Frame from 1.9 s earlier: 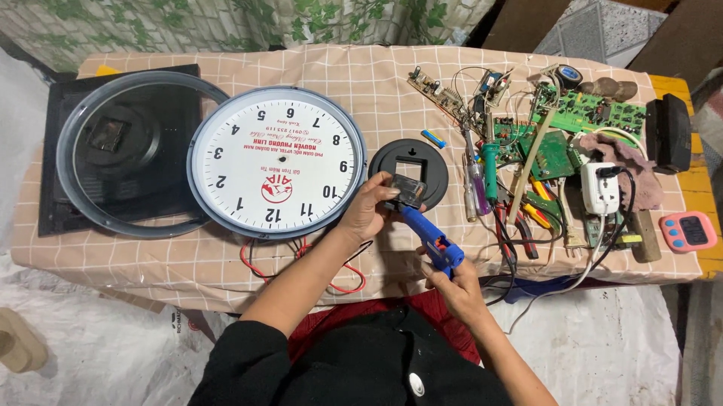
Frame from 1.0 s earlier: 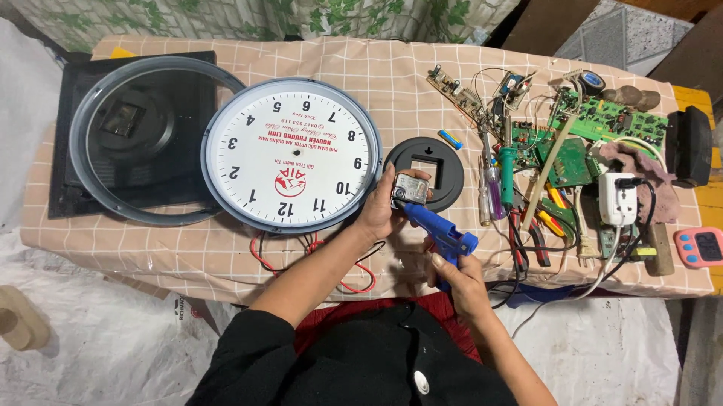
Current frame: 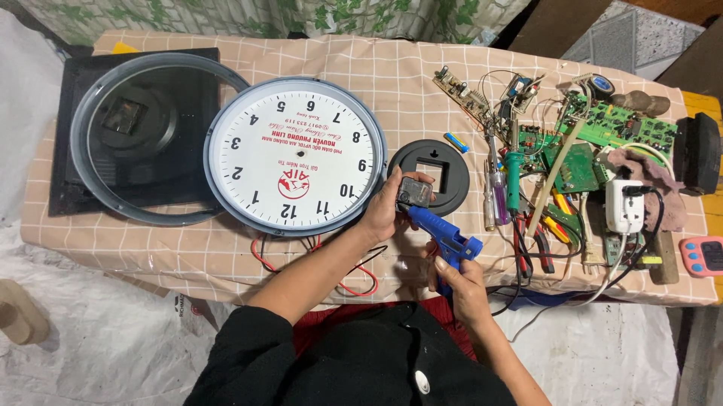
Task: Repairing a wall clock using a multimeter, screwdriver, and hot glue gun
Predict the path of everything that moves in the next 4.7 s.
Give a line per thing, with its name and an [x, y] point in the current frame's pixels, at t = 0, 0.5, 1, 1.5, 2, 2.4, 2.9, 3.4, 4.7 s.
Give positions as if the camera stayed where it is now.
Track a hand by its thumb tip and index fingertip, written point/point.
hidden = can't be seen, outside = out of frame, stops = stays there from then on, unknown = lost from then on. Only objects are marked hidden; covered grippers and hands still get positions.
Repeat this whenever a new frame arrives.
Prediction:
blue hot glue gun: [448, 238] [448, 238] [450, 237] [451, 237] [453, 233] [455, 229] [436, 245] stops
right hand: [437, 259]/[426, 255] [437, 261]/[426, 259] [441, 257]/[428, 271] [443, 257]/[430, 254] [454, 249]/[431, 245] [455, 246]/[437, 252] [432, 270]/[439, 253] stops

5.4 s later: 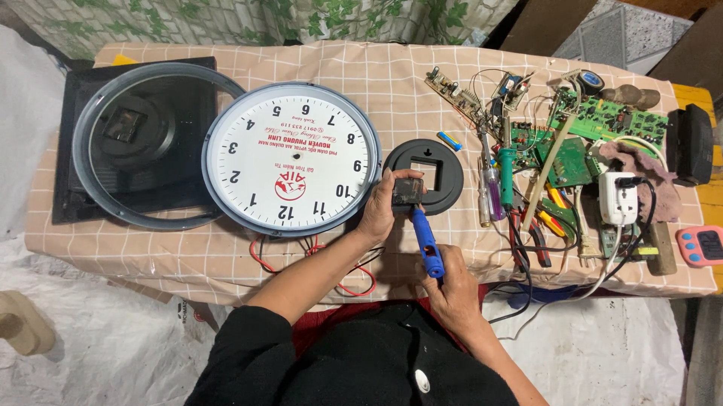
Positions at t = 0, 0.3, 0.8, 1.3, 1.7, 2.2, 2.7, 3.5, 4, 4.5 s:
blue hot glue gun: [427, 242] [426, 243] [429, 244] [421, 247] [421, 248] [420, 248] [429, 247] [696, 141] [659, 149] [653, 150]
right hand: [421, 268]/[431, 252] [421, 268]/[431, 252] [424, 270]/[433, 252] [423, 280]/[427, 254] [421, 281]/[428, 254] [420, 280]/[427, 253] [433, 279]/[437, 264] [673, 170]/[695, 153] [637, 171]/[665, 167] [638, 175]/[660, 166]

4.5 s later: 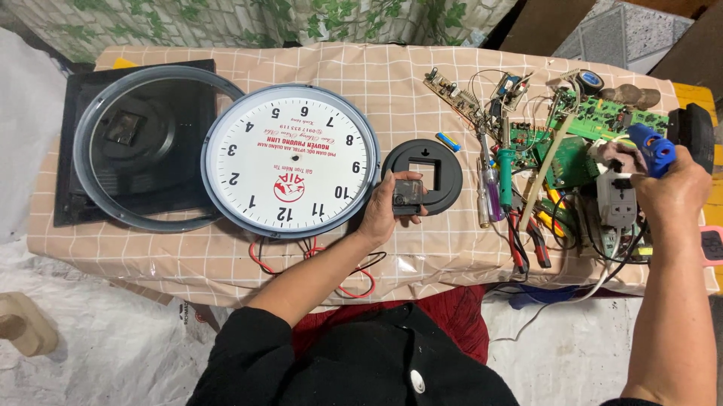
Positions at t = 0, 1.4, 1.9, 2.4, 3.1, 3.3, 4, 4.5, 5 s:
blue hot glue gun: [653, 148] [440, 245] [432, 241] [434, 242] [434, 243] [432, 243] [431, 243] [422, 249] [421, 250]
left hand: [389, 173]/[419, 178] [381, 169]/[417, 170] [380, 170]/[416, 170] [382, 172]/[417, 172] [383, 172]/[419, 173] [383, 173]/[419, 173] [385, 172]/[419, 174] [391, 173]/[425, 179] [397, 177]/[431, 189]
right hand: [638, 173]/[660, 164] [431, 264]/[440, 256] [426, 259]/[438, 247] [427, 260]/[440, 250] [428, 261]/[440, 250] [428, 261]/[440, 250] [427, 260]/[440, 251] [416, 266]/[426, 255] [413, 267]/[426, 255]

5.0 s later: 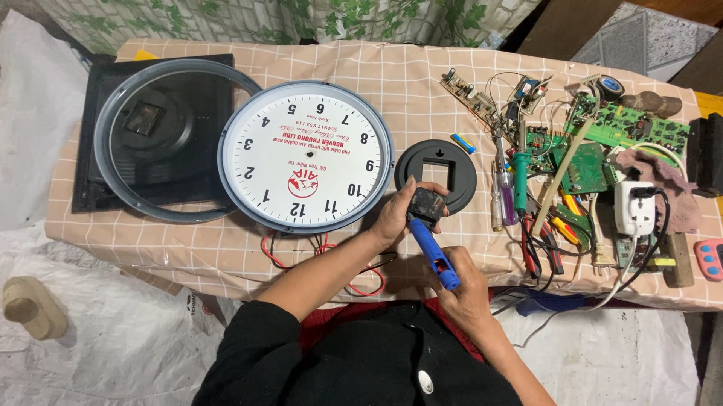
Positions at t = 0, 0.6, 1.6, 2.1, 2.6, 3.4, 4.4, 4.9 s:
blue hot glue gun: [433, 253] [433, 252] [434, 254] [433, 253] [434, 253] [434, 253] [439, 255] [453, 250]
right hand: [424, 270]/[437, 258] [424, 269]/[437, 260] [425, 268]/[437, 261] [426, 268]/[438, 261] [427, 270]/[438, 261] [427, 268]/[438, 261] [433, 271]/[445, 261] [447, 269]/[460, 258]

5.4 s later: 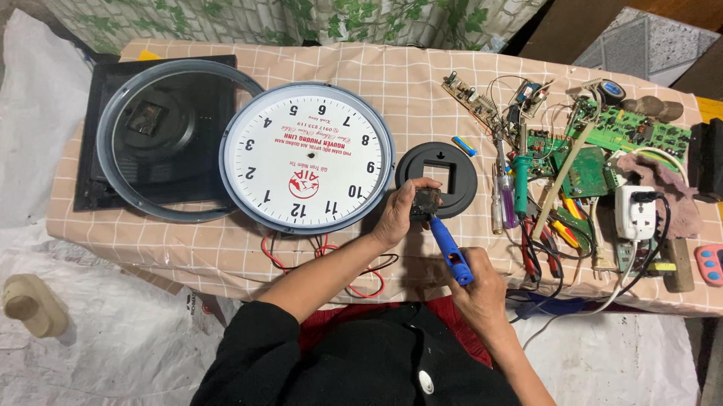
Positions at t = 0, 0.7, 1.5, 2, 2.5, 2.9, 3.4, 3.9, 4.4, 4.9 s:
blue hot glue gun: [450, 249] [450, 250] [503, 233] [603, 139] [560, 119] [553, 122] [548, 123] [549, 130] stops
green-handled soldering iron: [522, 167] [522, 167] [522, 167] [522, 167] [522, 167] [522, 167] [522, 167] [521, 165] [524, 184] [470, 245]
left hand: [408, 182]/[436, 184] [406, 180]/[436, 185] [399, 175]/[429, 178] [402, 177]/[430, 181] [403, 174]/[432, 179] [404, 173]/[432, 179] [405, 173]/[433, 180] [403, 173]/[431, 178] [400, 172]/[433, 175] [396, 168]/[431, 176]
right hand: [444, 268]/[457, 258] [444, 267]/[455, 260] [487, 253]/[497, 244] [585, 154]/[587, 154] [555, 133]/[575, 120] [542, 139]/[566, 121] [549, 137]/[573, 120] [502, 195]/[525, 166] [527, 214]/[534, 188] [490, 274]/[482, 246]

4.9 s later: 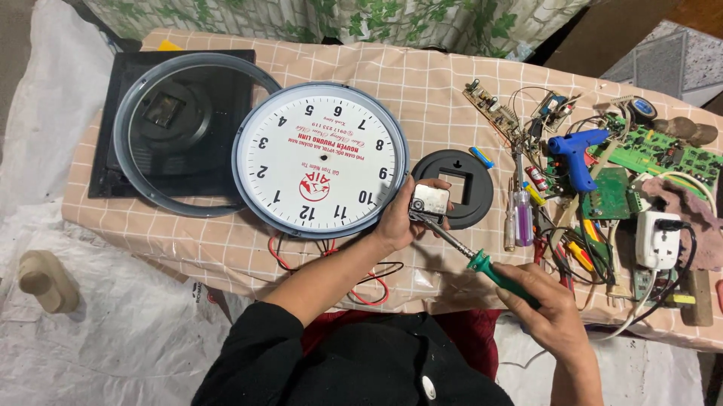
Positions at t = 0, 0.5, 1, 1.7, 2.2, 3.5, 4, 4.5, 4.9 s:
right hand: [502, 294]/[496, 265] [496, 293]/[494, 266] [495, 292]/[491, 268] [493, 292]/[489, 268] [494, 295]/[491, 269] [488, 297]/[486, 271] stops

